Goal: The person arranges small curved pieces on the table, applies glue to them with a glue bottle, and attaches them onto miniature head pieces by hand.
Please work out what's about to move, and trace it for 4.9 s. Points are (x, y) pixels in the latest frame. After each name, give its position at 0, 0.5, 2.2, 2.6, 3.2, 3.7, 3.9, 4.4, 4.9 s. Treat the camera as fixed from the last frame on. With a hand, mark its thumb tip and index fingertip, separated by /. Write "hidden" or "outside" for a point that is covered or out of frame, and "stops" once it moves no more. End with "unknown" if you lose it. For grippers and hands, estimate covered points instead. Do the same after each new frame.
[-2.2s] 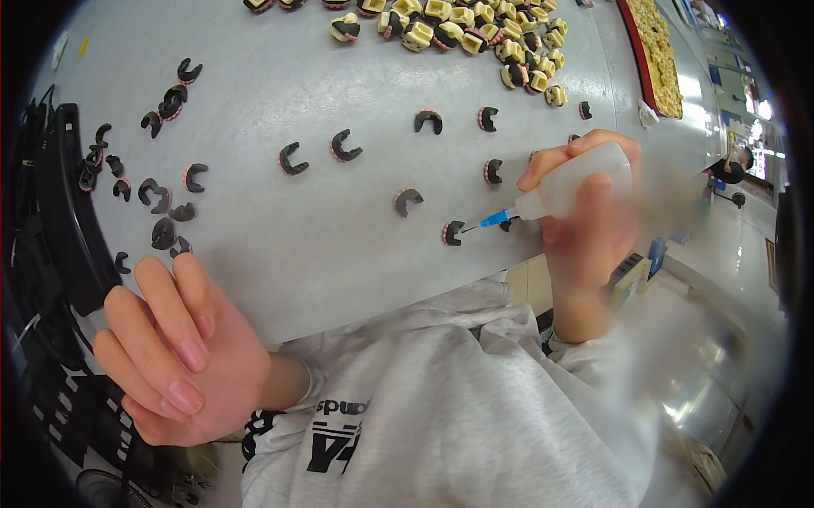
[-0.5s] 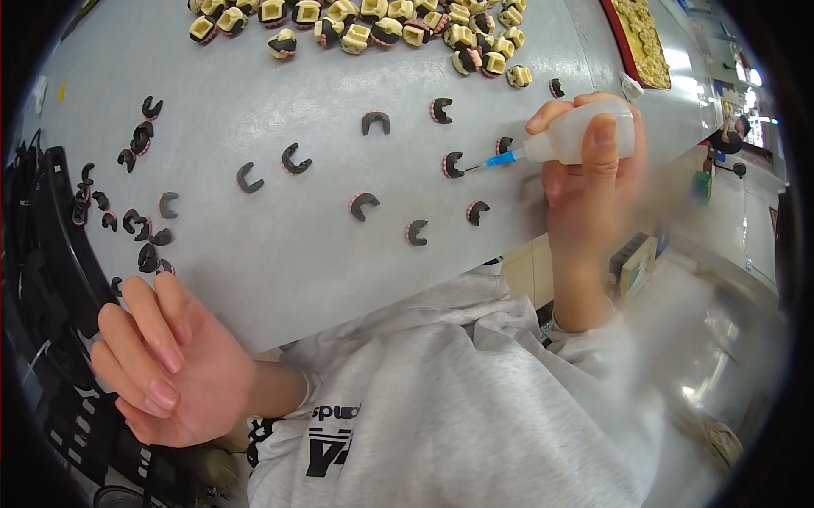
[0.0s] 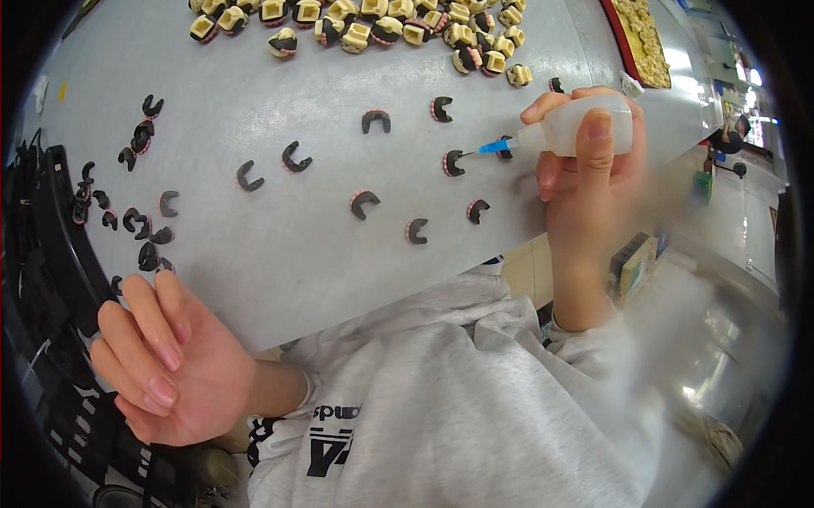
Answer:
glue bottle with blue nozzle: (572, 128) (576, 92) (584, 173) (584, 169) (606, 144) (606, 141) (624, 145) (629, 141) (631, 135)
right hand: (609, 112)/(575, 90) (613, 75)/(579, 59) (608, 154)/(584, 136) (608, 151)/(586, 133) (643, 131)/(610, 114) (638, 124)/(612, 117) (659, 134)/(629, 119) (657, 130)/(632, 123) (660, 122)/(635, 125)

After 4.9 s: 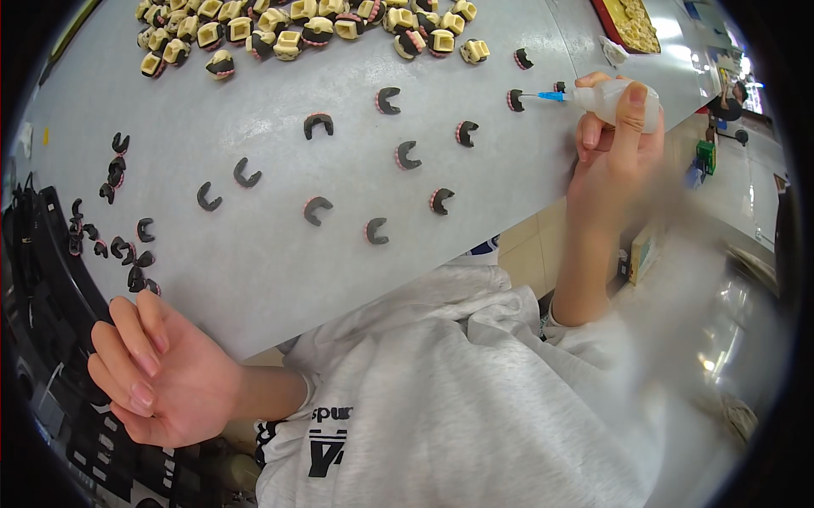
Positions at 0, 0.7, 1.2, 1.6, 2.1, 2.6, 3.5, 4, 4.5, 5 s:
glue bottle with blue nozzle: (614, 103) (625, 73) (622, 68) (650, 93) (643, 107) (645, 101) (600, 39) (614, 54) stops
left hand: (122, 414)/(148, 408) (120, 408)/(150, 407) (95, 360)/(137, 388) (91, 338)/(128, 368) (86, 338)/(126, 365) (87, 339)/(129, 365) (218, 207)/(171, 174) (210, 208)/(167, 197) (221, 209)/(175, 198) (223, 215)/(179, 204)
right hand: (645, 84)/(618, 91) (642, 57)/(620, 65) (641, 51)/(620, 63) (672, 82)/(647, 81) (658, 90)/(638, 94) (658, 88)/(635, 88) (572, 46)/(602, 32) (642, 47)/(659, 41) outside outside

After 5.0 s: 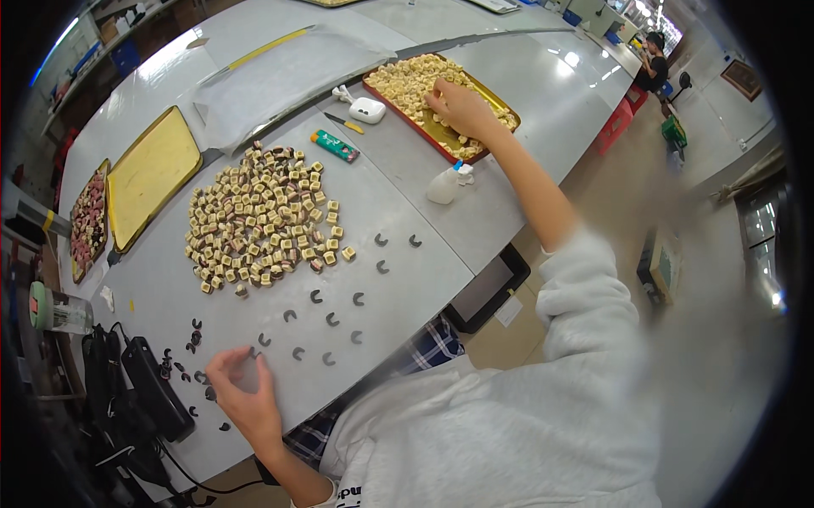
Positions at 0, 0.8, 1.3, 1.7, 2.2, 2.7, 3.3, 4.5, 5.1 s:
black curved jaw piece: (253, 352) (255, 357) (271, 369) (359, 376) (359, 377) (364, 376) (387, 385) (438, 269) (438, 269)
black curved jaw piece: (328, 359) (328, 359) (328, 359) (328, 359) (328, 359) (328, 359) (328, 359) (334, 358) (348, 395)
handful of cream miniature heads: (441, 102) (490, 169) (498, 179) stops
cream miniature head: hidden hidden hidden (407, 342) (380, 354) (379, 368) (393, 383) (448, 261) (448, 261)
left hand: (259, 361)/(235, 354) (257, 365)/(233, 360) (273, 375)/(240, 369) (375, 381)/(333, 379) (374, 383)/(333, 383) (379, 381)/(329, 388) (401, 391)/(349, 402) (334, 363)/(310, 364) (364, 396)/(300, 410)
right hand: (428, 97)/(439, 97) (478, 166)/(481, 160) (521, 165)/(525, 151) (411, 350)/(408, 333) (391, 357)/(375, 342) (387, 368)/(384, 352) (402, 381)/(401, 342) (530, 189)/(536, 174) (396, 388)/(374, 368)

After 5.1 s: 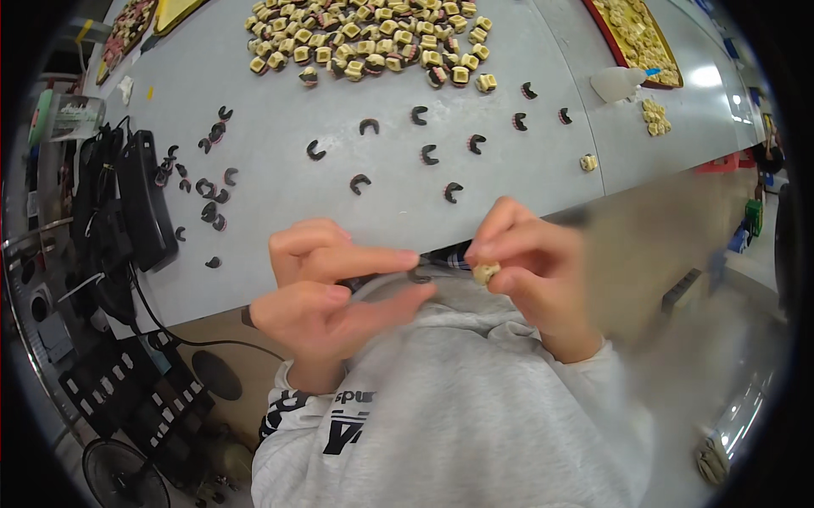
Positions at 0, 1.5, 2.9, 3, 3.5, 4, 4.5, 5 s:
black curved jaw piece: (420, 274) (483, 315) hidden hidden hidden hidden hidden hidden
black curved jaw piece: (359, 183) (359, 183) (359, 183) (359, 183) (359, 183) (367, 180) (356, 184) (358, 203)
cream miniature head: (486, 272) (471, 321) (618, 138) stops
small white tissue wad: (636, 89) (636, 89) (403, 206) (407, 206) (420, 207) (395, 200) (627, 93) (627, 93)
left hand: (430, 281)/(338, 278) (473, 325)/(430, 334) (329, 202)/(334, 175) (332, 203)/(338, 174) (344, 196)/(345, 149) (354, 194)/(347, 146) (346, 199)/(334, 166) (348, 218)/(308, 200)
right hand: (481, 289)/(475, 248) (485, 332)/(493, 245) (428, 230)/(404, 215) (429, 230)/(405, 216) (435, 222)/(407, 210) (428, 235)/(400, 222) (651, 114)/(660, 107) (656, 139)/(661, 132)

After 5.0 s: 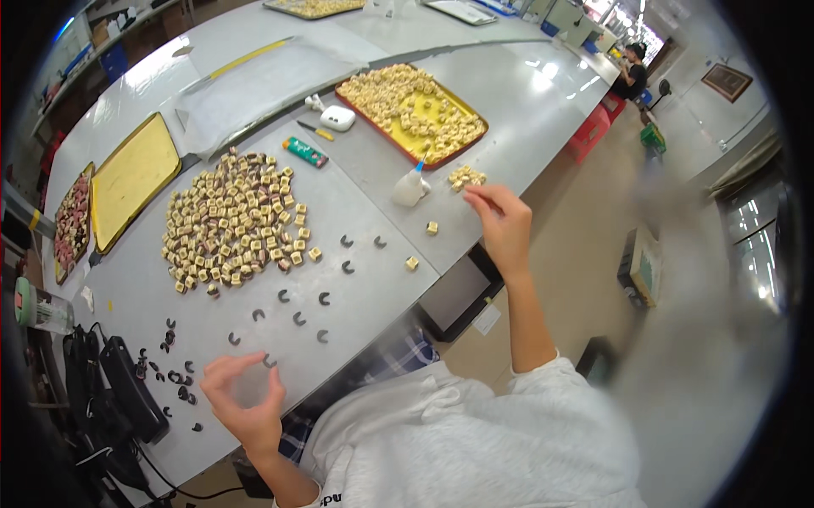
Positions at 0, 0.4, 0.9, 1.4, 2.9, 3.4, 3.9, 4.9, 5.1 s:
black curved jaw piece: (270, 362) (312, 364) (323, 368) (327, 371) hidden hidden hidden hidden hidden
black curved jaw piece: (322, 337) (322, 337) (322, 337) (322, 337) (322, 335) (324, 340) (347, 367) (363, 363) hidden
cream miniature head: (467, 193) (400, 281) (352, 339) (333, 366) (447, 222) stops
cream miniature head: hidden hidden hidden hidden hidden (478, 182) (367, 357) (373, 361) (428, 285)
left hand: (271, 374)/(239, 368) (315, 374)/(278, 377) (329, 374)/(286, 383) (339, 374)/(289, 386) (324, 347)/(308, 328) (333, 349)/(301, 340) (363, 371)/(310, 373) (381, 370)/(333, 371) (410, 417)/(380, 411)
right hand: (472, 198)/(474, 189) (407, 282)/(404, 268) (364, 337)/(349, 322) (346, 359)/(343, 349) (458, 219)/(459, 205) (474, 188)/(482, 181) (376, 355)/(370, 343) (384, 358)/(363, 326) (444, 292)/(420, 256)

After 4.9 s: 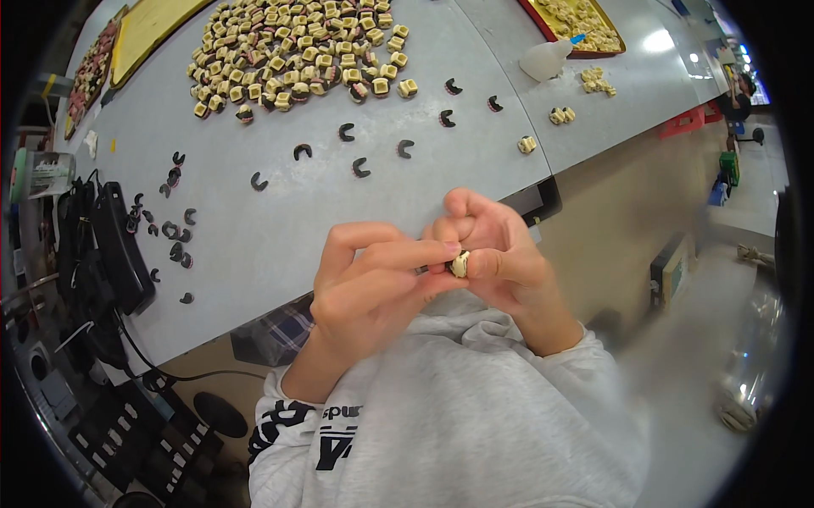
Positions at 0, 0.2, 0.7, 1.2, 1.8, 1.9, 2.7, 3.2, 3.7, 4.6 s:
cream miniature head: (460, 264) (551, 186) (570, 155) (578, 152) (586, 151) (586, 151) (592, 148) (598, 150) (604, 149) hidden
left hand: (462, 278)/(413, 272) (531, 385)/(502, 374) outside (532, 473)/(553, 476) (512, 473)/(536, 470) (507, 481)/(530, 480) outside outside outside (356, 199)/(328, 187)
right hand: (476, 265)/(453, 209) (574, 203)/(548, 146) (598, 173)/(575, 128) (593, 164)/(571, 134) (599, 163)/(577, 134) (599, 163)/(578, 134) (605, 166)/(584, 139) (600, 166)/(580, 139) (598, 161)/(578, 134) (602, 145)/(617, 132)

